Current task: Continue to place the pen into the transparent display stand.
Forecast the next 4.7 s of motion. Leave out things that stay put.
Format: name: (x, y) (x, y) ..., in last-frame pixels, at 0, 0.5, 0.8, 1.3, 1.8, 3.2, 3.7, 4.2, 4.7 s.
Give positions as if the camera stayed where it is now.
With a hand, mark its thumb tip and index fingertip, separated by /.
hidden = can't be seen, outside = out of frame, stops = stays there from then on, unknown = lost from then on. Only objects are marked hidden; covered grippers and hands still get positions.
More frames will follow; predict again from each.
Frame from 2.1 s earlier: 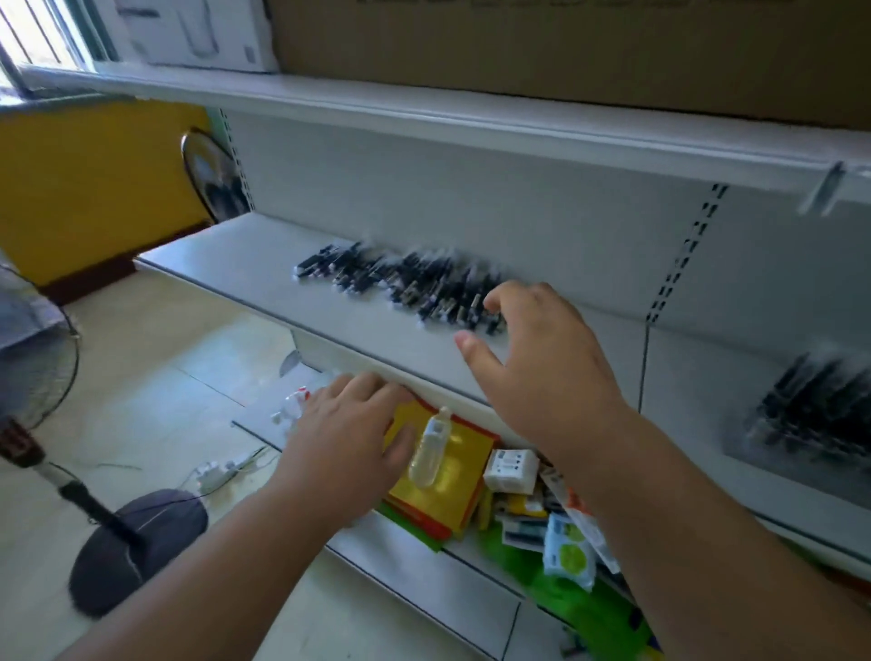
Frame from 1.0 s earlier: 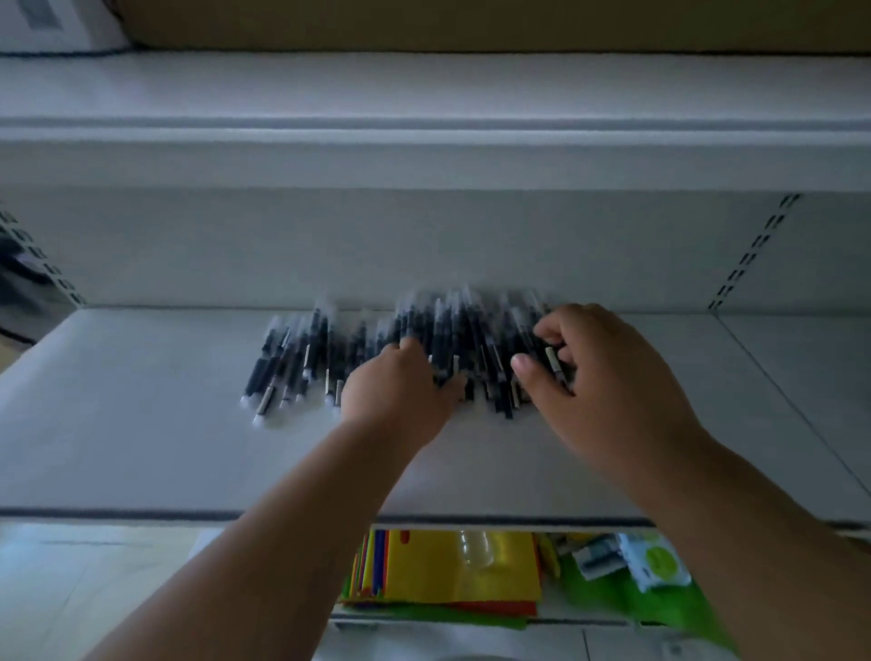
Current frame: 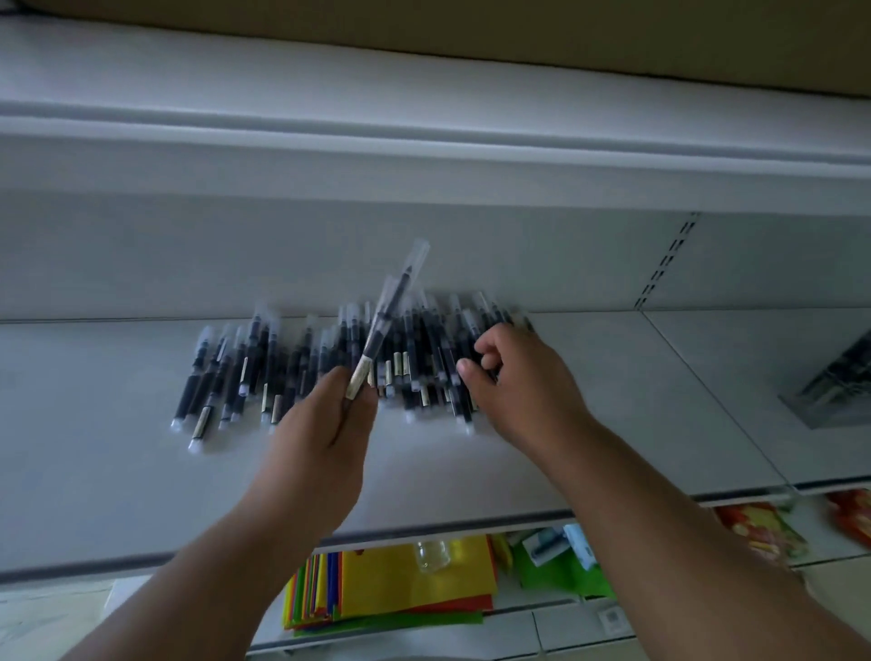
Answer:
black pen with clear cap: (386, 322) (339, 351) (371, 341) (676, 386) outside outside outside outside outside
black pen with clear cap: (374, 334) (353, 374) (384, 366) (681, 418) outside outside outside outside outside
black pen with clear cap: hidden (441, 343) (492, 312) outside outside outside hidden hidden hidden
left hand: (380, 393)/(367, 420) (336, 431)/(340, 461) (370, 419)/(381, 441) (659, 453)/(685, 483) outside outside outside outside outside
right hand: (461, 360)/(476, 353) (466, 371)/(478, 380) (500, 361)/(499, 377) (867, 504)/outside outside outside outside outside outside

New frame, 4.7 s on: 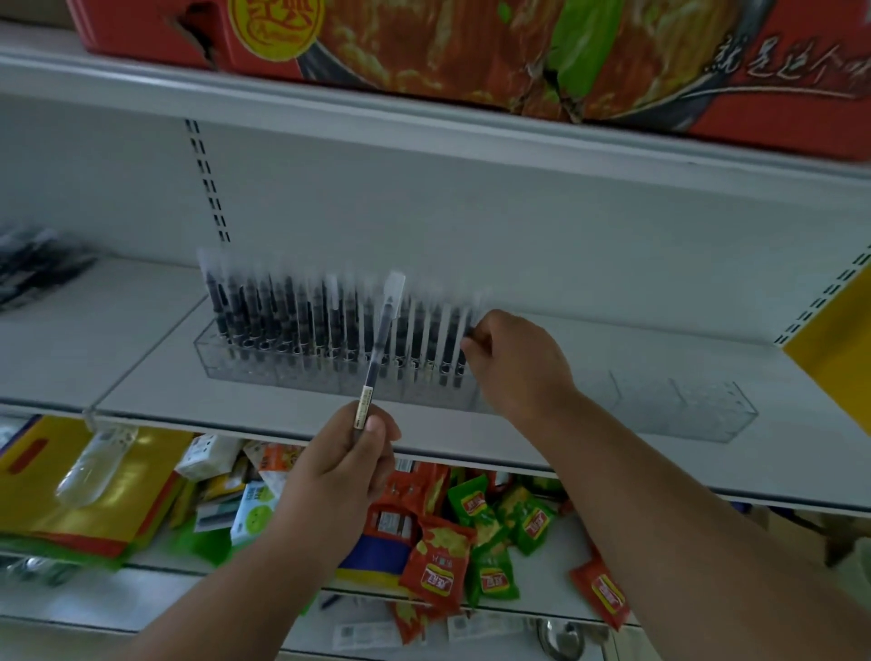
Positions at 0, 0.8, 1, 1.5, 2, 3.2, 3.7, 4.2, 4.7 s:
black pen with clear cap: (378, 353) (304, 318) (239, 285) (203, 304) (175, 298) hidden hidden hidden hidden
left hand: (369, 419)/(391, 443) (250, 393)/(243, 419) (192, 365)/(202, 350) (175, 380)/(205, 340) (171, 389)/(192, 338) outside outside outside outside
right hand: (465, 333)/(480, 347) (304, 305)/(316, 323) (239, 272)/(248, 289) (199, 305)/(207, 317) (173, 309)/(197, 307) outside outside outside outside

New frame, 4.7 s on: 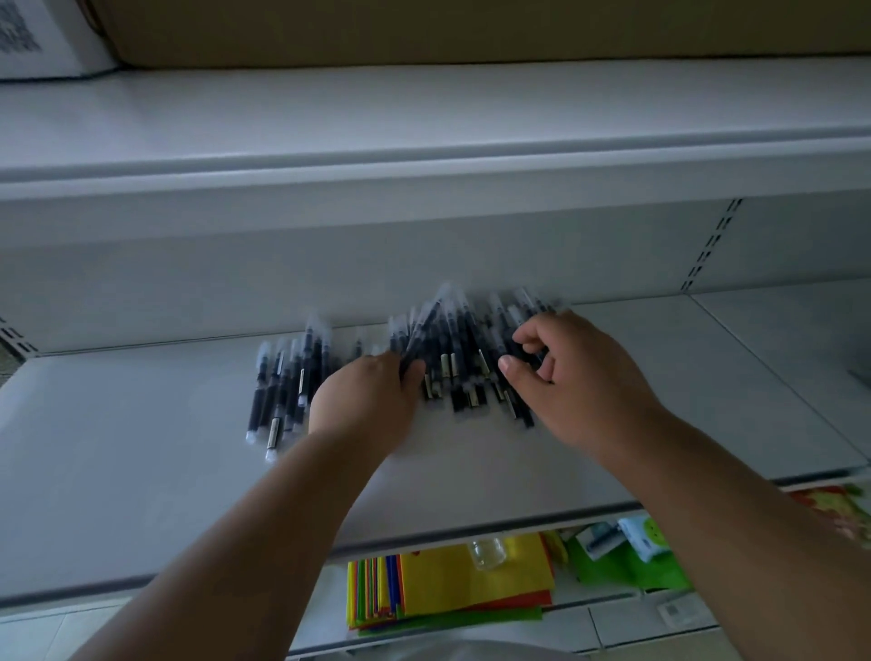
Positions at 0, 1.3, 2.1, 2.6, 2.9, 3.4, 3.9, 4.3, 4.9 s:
black pen with clear cap: (419, 335) (424, 359) outside outside outside outside outside outside outside
black pen with clear cap: hidden (447, 379) outside outside outside outside outside outside hidden
black pen with clear cap: hidden (525, 300) outside outside outside hidden hidden hidden hidden
left hand: (415, 354)/(392, 385) (442, 418)/(440, 447) outside outside outside outside outside outside outside
right hand: (504, 359)/(514, 339) (538, 355)/(546, 360) outside outside outside outside outside outside outside

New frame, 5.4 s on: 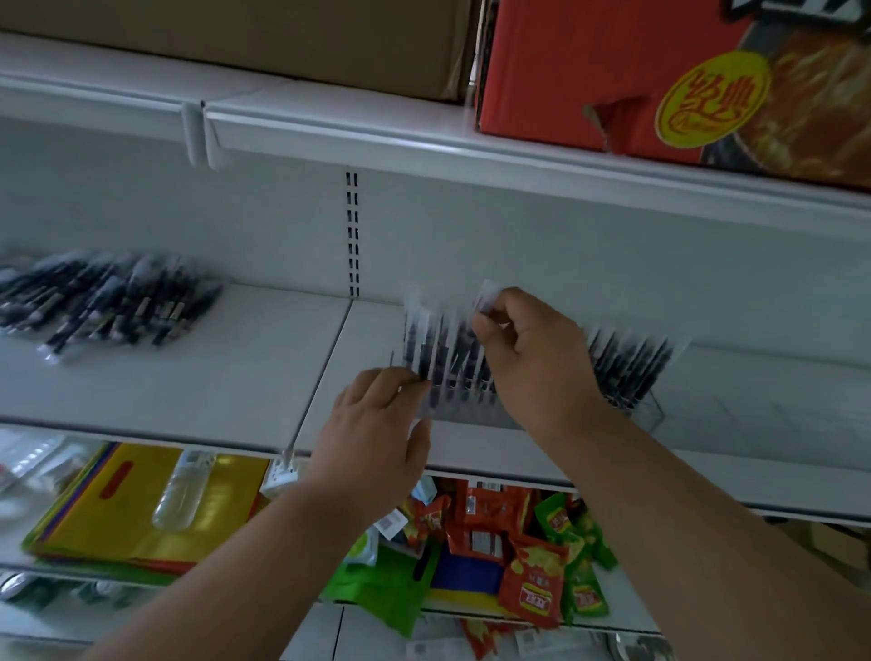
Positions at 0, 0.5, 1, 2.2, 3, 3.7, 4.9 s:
black pen with clear cap: (475, 337) (456, 368) hidden hidden hidden hidden hidden
left hand: (423, 421)/(422, 386) (406, 424)/(420, 389) (408, 416)/(405, 395) outside outside outside outside
right hand: (478, 315)/(481, 325) (455, 345)/(470, 362) (447, 381)/(456, 356) outside outside outside outside

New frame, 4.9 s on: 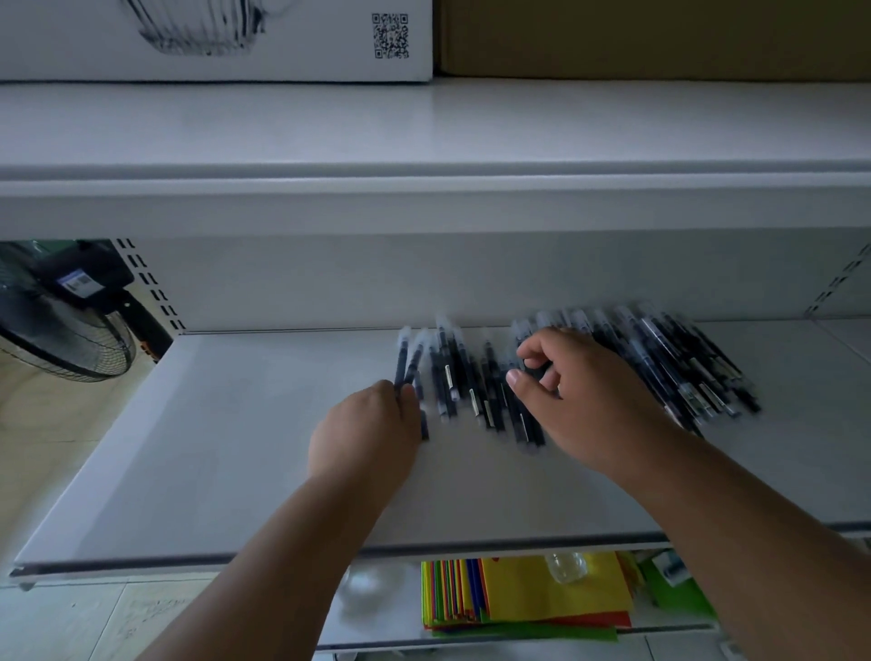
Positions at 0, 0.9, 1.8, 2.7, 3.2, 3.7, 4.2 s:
black pen with clear cap: (401, 368) (427, 363) (785, 403) outside outside outside outside
black pen with clear cap: (412, 372) (439, 367) (800, 412) outside outside outside outside
left hand: (401, 376)/(393, 412) (417, 427)/(418, 473) (783, 481)/(749, 517) outside outside outside outside
right hand: (510, 373)/(518, 361) (516, 416)/(556, 435) outside outside outside outside outside

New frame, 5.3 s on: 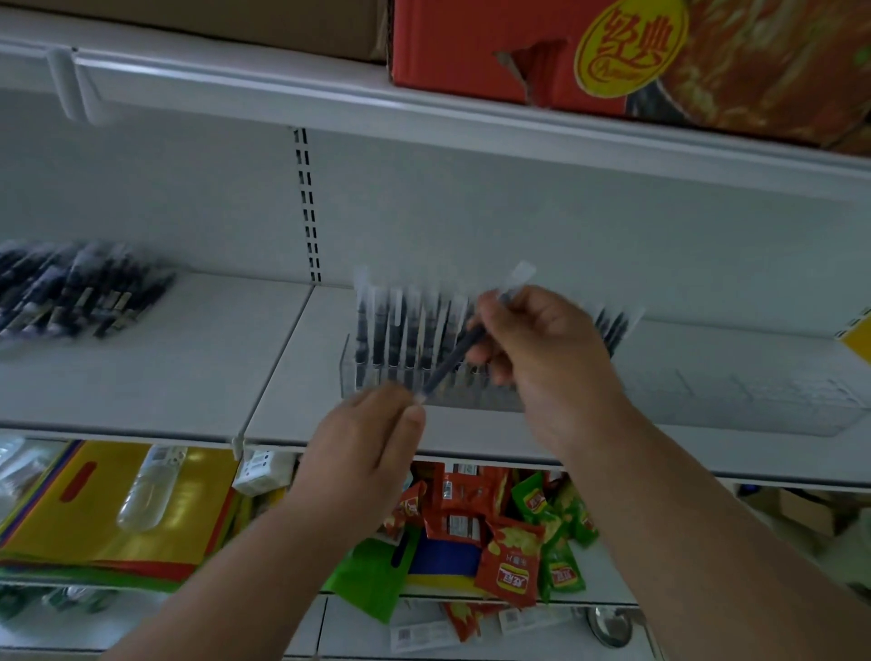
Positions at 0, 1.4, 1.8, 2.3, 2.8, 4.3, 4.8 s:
left hand: (420, 408)/(415, 433) (287, 437)/(284, 410) outside outside outside outside outside
right hand: (486, 301)/(478, 323) (330, 352)/(345, 307) outside outside outside outside outside

